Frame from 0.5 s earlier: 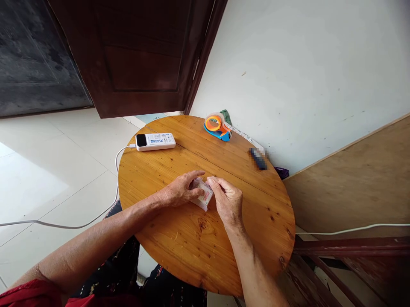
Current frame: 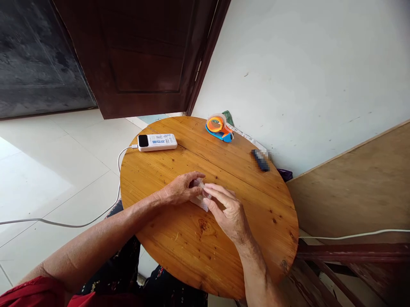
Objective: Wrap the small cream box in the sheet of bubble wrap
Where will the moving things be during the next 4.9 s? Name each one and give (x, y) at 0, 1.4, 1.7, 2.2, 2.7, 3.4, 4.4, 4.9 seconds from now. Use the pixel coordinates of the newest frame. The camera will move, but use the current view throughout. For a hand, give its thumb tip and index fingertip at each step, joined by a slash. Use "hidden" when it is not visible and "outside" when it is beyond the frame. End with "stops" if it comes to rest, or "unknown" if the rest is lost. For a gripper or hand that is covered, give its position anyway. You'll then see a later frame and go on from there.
left hand: (202, 188)/(205, 177) (200, 188)/(206, 173) (200, 188)/(206, 173) (200, 188)/(206, 173) (192, 172)/(192, 165) (201, 189)/(203, 190) (191, 176)/(193, 176) (191, 191)/(200, 173)
right hand: (207, 196)/(201, 188) (206, 198)/(203, 196) (206, 198)/(204, 197) (207, 198)/(203, 197) (230, 188)/(226, 188) (213, 196)/(206, 193) (220, 191)/(219, 195) (210, 199)/(207, 194)

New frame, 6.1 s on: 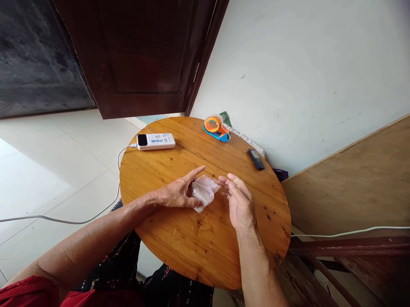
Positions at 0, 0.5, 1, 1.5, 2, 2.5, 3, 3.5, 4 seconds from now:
small cream box: (202, 196) (198, 206) (192, 215) (196, 216) (197, 201) stops
sheet of pinkish bubble wrap: (205, 192) (204, 193) (199, 202) (199, 205) (204, 190) (205, 192) (202, 186) stops
left hand: (199, 204)/(204, 165) (203, 204)/(209, 173) (194, 192)/(205, 180) (198, 193)/(210, 179) (195, 176)/(196, 168) (202, 188)/(198, 177) (183, 163)/(179, 168) (180, 175)/(184, 162) (179, 174)/(184, 159)
right hand: (229, 181)/(226, 175) (220, 181)/(217, 187) (221, 182)/(221, 184) (215, 184)/(214, 190) (230, 179)/(227, 185) (220, 183)/(214, 181) (231, 178)/(228, 183) (218, 189)/(219, 180) (219, 187)/(225, 173)

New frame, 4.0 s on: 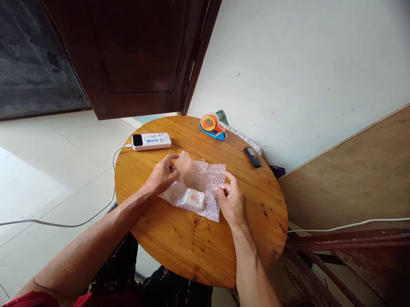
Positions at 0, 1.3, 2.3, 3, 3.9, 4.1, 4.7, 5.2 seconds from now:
small cream box: (193, 200) (193, 200) (250, 204) (251, 206) (249, 205) (248, 205) (196, 189) (195, 190)
sheet of pinkish bubble wrap: (197, 185) (192, 191) (190, 195) stops
left hand: (176, 173)/(181, 159) (190, 185)/(190, 181) (192, 229)/(196, 189) (194, 226)/(197, 189) (202, 260)/(204, 219) (205, 263)/(204, 219) (190, 227)/(188, 219) (180, 230)/(187, 221)
right hand: (216, 186)/(222, 172) (186, 233)/(189, 236) (250, 209)/(257, 197) (208, 191)/(209, 181) (241, 201)/(253, 188) (247, 207)/(254, 197) (197, 197)/(199, 178) (197, 199)/(197, 181)

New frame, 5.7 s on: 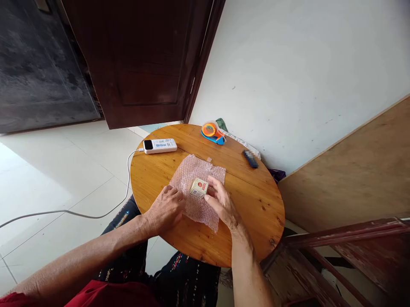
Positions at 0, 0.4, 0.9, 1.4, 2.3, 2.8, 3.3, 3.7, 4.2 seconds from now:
sheet of pinkish bubble wrap: (197, 191) (198, 180) (200, 179) (203, 180) (203, 176) (198, 174) (200, 173) (206, 173) (210, 182)
left hand: (180, 208)/(179, 211) (189, 206)/(191, 198) (189, 189)/(190, 191) (197, 182)/(196, 182) (194, 183)/(191, 185) (182, 178)/(175, 169) (182, 180)/(178, 178) (198, 182)/(197, 181) (196, 187)/(194, 193)
right hand: (206, 194)/(206, 177) (201, 215)/(203, 192) (214, 193)/(212, 197) (210, 186)/(215, 196) (204, 194)/(196, 186) (197, 191)/(194, 186) (194, 190)/(195, 187) (192, 188)/(196, 173) (224, 196)/(226, 194)

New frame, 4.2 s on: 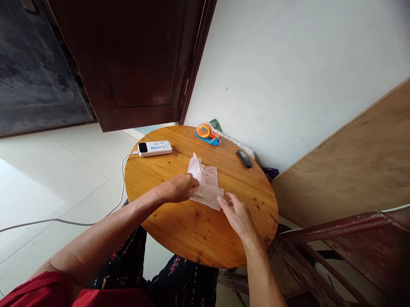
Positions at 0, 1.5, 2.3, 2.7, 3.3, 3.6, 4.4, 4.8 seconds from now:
sheet of pinkish bubble wrap: (205, 183) (199, 174) (200, 182) (202, 183) (202, 182) (201, 179) stops
left hand: (191, 188)/(190, 195) (199, 190)/(201, 180) (198, 194)/(202, 179) (199, 194)/(204, 171) (198, 196)/(206, 182) (197, 194)/(205, 189) (197, 194)/(203, 188) (198, 194)/(197, 186)
right hand: (219, 197)/(221, 194) (198, 195)/(197, 176) (213, 179)/(211, 176) (206, 170)/(210, 165) (203, 170)/(202, 170) (204, 166)/(207, 169) (202, 165)/(204, 166) (203, 164)/(203, 162)

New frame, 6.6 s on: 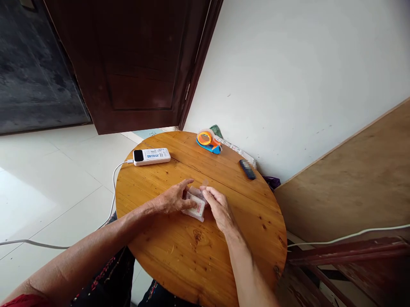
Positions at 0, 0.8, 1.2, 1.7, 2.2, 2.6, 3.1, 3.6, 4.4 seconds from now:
left hand: (195, 204)/(194, 182) (196, 202)/(196, 180) (194, 199)/(198, 184) (194, 199)/(198, 185) (192, 199)/(199, 184) (196, 199)/(201, 186) (196, 200)/(199, 179) (193, 192)/(193, 172) (195, 205)/(197, 183)
right hand: (203, 189)/(199, 190) (201, 189)/(201, 191) (198, 205)/(193, 200) (199, 208)/(193, 208) (198, 207)/(193, 208) (202, 207)/(198, 205) (211, 199)/(205, 201) (209, 202)/(206, 203) (210, 195)/(208, 198)

